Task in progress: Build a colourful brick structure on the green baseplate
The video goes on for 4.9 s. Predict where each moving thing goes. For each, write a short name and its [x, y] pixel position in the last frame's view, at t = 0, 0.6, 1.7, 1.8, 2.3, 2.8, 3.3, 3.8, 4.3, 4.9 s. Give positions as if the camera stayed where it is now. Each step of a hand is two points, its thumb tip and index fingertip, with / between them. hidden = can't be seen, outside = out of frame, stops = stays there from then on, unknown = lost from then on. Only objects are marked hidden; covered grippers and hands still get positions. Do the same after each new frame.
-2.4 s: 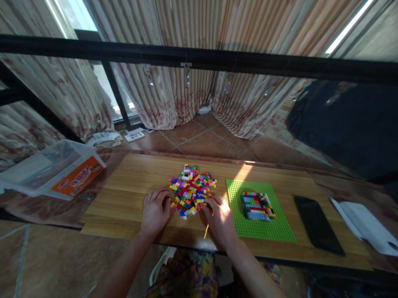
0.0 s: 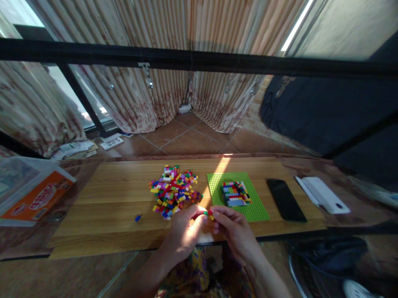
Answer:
small pink brick: [211, 210] [234, 203] hidden hidden hidden hidden hidden hidden hidden hidden
small green brick: [205, 214] [194, 213] [196, 218] stops
left hand: [206, 216]/[208, 220] [194, 215]/[197, 216] [194, 221]/[198, 218] stops
right hand: [214, 213]/[211, 211] [237, 204]/[236, 204] [245, 196]/[246, 195] [245, 195]/[246, 196] [244, 193]/[247, 196] [252, 198]/[251, 197] [248, 198]/[248, 199] [250, 199]/[251, 198] [250, 201]/[251, 199] [245, 210]/[243, 208]

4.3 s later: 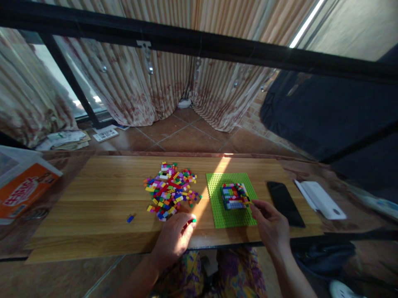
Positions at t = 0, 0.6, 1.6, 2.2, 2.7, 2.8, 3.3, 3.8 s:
right hand: [251, 204]/[251, 202] [246, 214]/[242, 211] [232, 199]/[232, 195] [249, 193]/[248, 193] [241, 187]/[239, 188] [241, 188]/[239, 188] [241, 189]/[239, 187] [237, 187]/[241, 185]

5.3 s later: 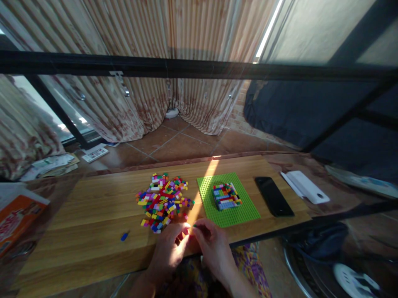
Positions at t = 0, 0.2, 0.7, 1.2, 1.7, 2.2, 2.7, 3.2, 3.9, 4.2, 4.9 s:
small green brick: [194, 227] [220, 204] [234, 198] [239, 200] [207, 203] [201, 205] [196, 207] [219, 205] [238, 196] [234, 196] [234, 194]
right hand: [197, 227]/[194, 229] [222, 207]/[221, 204] [235, 204]/[235, 200] [240, 202]/[242, 201] [237, 198]/[236, 200] [205, 210]/[201, 210] [195, 207]/[193, 205] [221, 205]/[220, 206] [237, 200]/[237, 196] [235, 200]/[235, 197] [234, 197]/[235, 193]

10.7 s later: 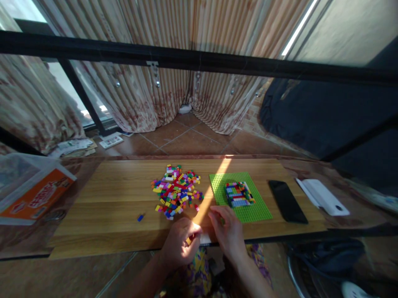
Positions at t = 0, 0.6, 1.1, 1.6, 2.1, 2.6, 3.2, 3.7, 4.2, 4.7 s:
small red brick: hidden [202, 212] [200, 217] [204, 216] [250, 200] [249, 199] [249, 199] hidden hidden hidden
small red brick: hidden [189, 220] [194, 221] [194, 222] [197, 221] stops
left hand: [198, 235]/[201, 239] [194, 221]/[197, 213] [196, 223]/[200, 220] [198, 224]/[199, 225] [199, 224]/[199, 224] [199, 224]/[200, 224] [199, 224]/[200, 224] [199, 224]/[200, 224] [198, 223]/[202, 220] [195, 220]/[199, 226]
right hand: [213, 213]/[210, 210] [205, 212]/[200, 214] [204, 218]/[198, 214] [207, 216]/[201, 218] [251, 201]/[249, 203] [251, 202]/[250, 203] [250, 197]/[251, 202] [248, 196]/[254, 201] [229, 216]/[226, 214] [202, 221]/[194, 221]

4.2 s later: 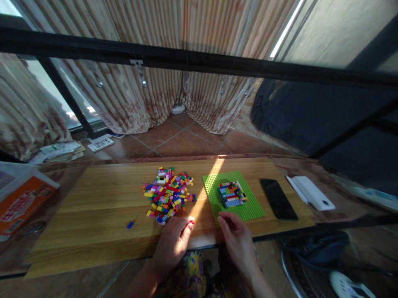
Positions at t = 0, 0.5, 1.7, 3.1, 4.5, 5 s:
right hand: [222, 217]/[220, 216] [195, 225]/[187, 225] [238, 190]/[237, 191] [236, 191]/[240, 189] stops

